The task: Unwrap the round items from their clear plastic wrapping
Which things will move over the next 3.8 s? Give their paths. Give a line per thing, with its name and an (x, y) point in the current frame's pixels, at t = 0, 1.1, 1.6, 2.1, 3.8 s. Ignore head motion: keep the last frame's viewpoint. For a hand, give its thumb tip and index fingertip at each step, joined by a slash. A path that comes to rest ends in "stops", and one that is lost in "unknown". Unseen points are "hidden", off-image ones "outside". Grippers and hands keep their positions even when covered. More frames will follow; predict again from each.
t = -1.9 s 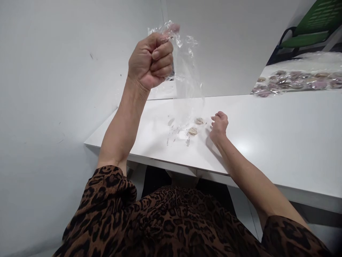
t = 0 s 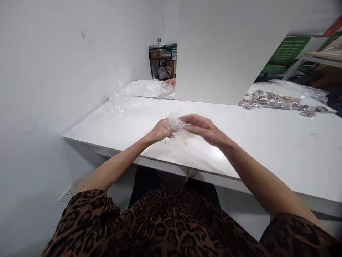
clear plastic wrap: (175, 128) (150, 128) (147, 129) (146, 128) hidden
left hand: (179, 129)/(176, 126) (147, 122)/(145, 123) (145, 123)/(143, 124) (143, 125)/(144, 124) unknown

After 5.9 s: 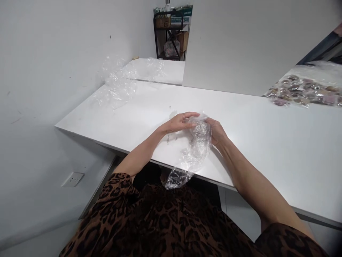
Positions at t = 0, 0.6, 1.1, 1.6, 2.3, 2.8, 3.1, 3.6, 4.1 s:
clear plastic wrap: (193, 146) (190, 136) (188, 129) (200, 133) (216, 140) (192, 125) (192, 122) (193, 116) (190, 113)
dark brown round item in a clear packet: hidden hidden hidden hidden (190, 135) (190, 126) (194, 128) (200, 131) (206, 134)
left hand: (197, 126)/(201, 115) (187, 107)/(185, 111) (193, 116)/(190, 114) (189, 119)/(182, 119) (203, 122)/(201, 121) (188, 104)/(187, 108) (190, 90)/(194, 98) (188, 81)/(200, 87) (163, 81)/(176, 84)

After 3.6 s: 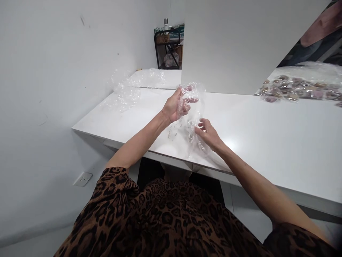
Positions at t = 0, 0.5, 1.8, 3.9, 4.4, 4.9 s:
clear plastic wrap: (191, 114) (188, 112) (215, 65) (168, 114) (134, 74) (126, 81)
dark brown round item in a clear packet: (197, 127) (203, 130) (191, 121) (194, 127) stops
olive round item in a clear packet: hidden hidden (194, 128) (203, 139) (203, 134) (201, 142)
left hand: (182, 83)/(193, 88) (162, 84)/(174, 87) outside (160, 106)/(161, 104) (164, 92)/(158, 87) (193, 129)/(193, 123)
right hand: (193, 126)/(198, 121) (220, 130)/(222, 125) (214, 117)/(212, 115) (192, 116)/(191, 113) (206, 137)/(207, 136) (200, 145)/(208, 146)

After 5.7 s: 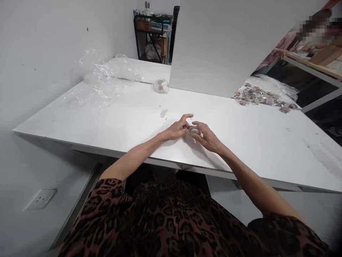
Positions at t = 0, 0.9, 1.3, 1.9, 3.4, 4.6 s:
dark brown round item in a clear packet: (192, 130) (233, 126) (234, 127) (219, 129) hidden hidden
olive round item in a clear packet: (195, 131) (236, 125) (237, 125) (226, 126) hidden hidden
clear plastic wrap: (161, 86) (161, 86) (161, 86) (161, 86) (163, 89) (197, 126)
left hand: (187, 131)/(193, 118) (184, 125)/(191, 118) (183, 123)/(189, 117) (205, 127)/(203, 123) (183, 108)/(183, 103) (197, 118)/(191, 113)
right hand: (191, 134)/(194, 133) (230, 124)/(230, 124) (232, 125)/(231, 127) (220, 130)/(214, 133) (164, 93)/(167, 92) (195, 112)/(199, 118)

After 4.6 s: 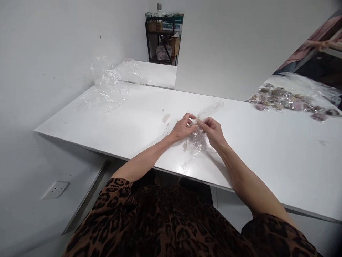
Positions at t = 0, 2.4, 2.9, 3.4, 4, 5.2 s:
clear plastic wrap: (199, 134) hidden (164, 94) (165, 114) (138, 105) hidden
left hand: (200, 125)/(195, 119) (182, 117)/(181, 108) (199, 118)/(186, 92) (157, 92)/(158, 95) (132, 95)/(132, 101) unknown

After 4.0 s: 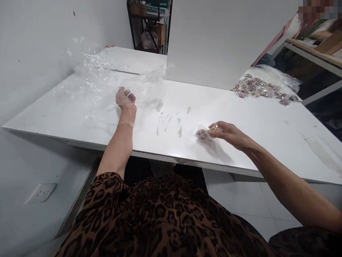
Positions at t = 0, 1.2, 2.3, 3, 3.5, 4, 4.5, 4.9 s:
clear plastic wrap: (131, 93) hidden (170, 136) (67, 36) (103, 66) hidden hidden hidden
plastic-wrapped bundle of round items: (155, 77) (155, 77) (155, 77) (155, 77) (155, 77) (165, 98) (175, 113) (174, 113)

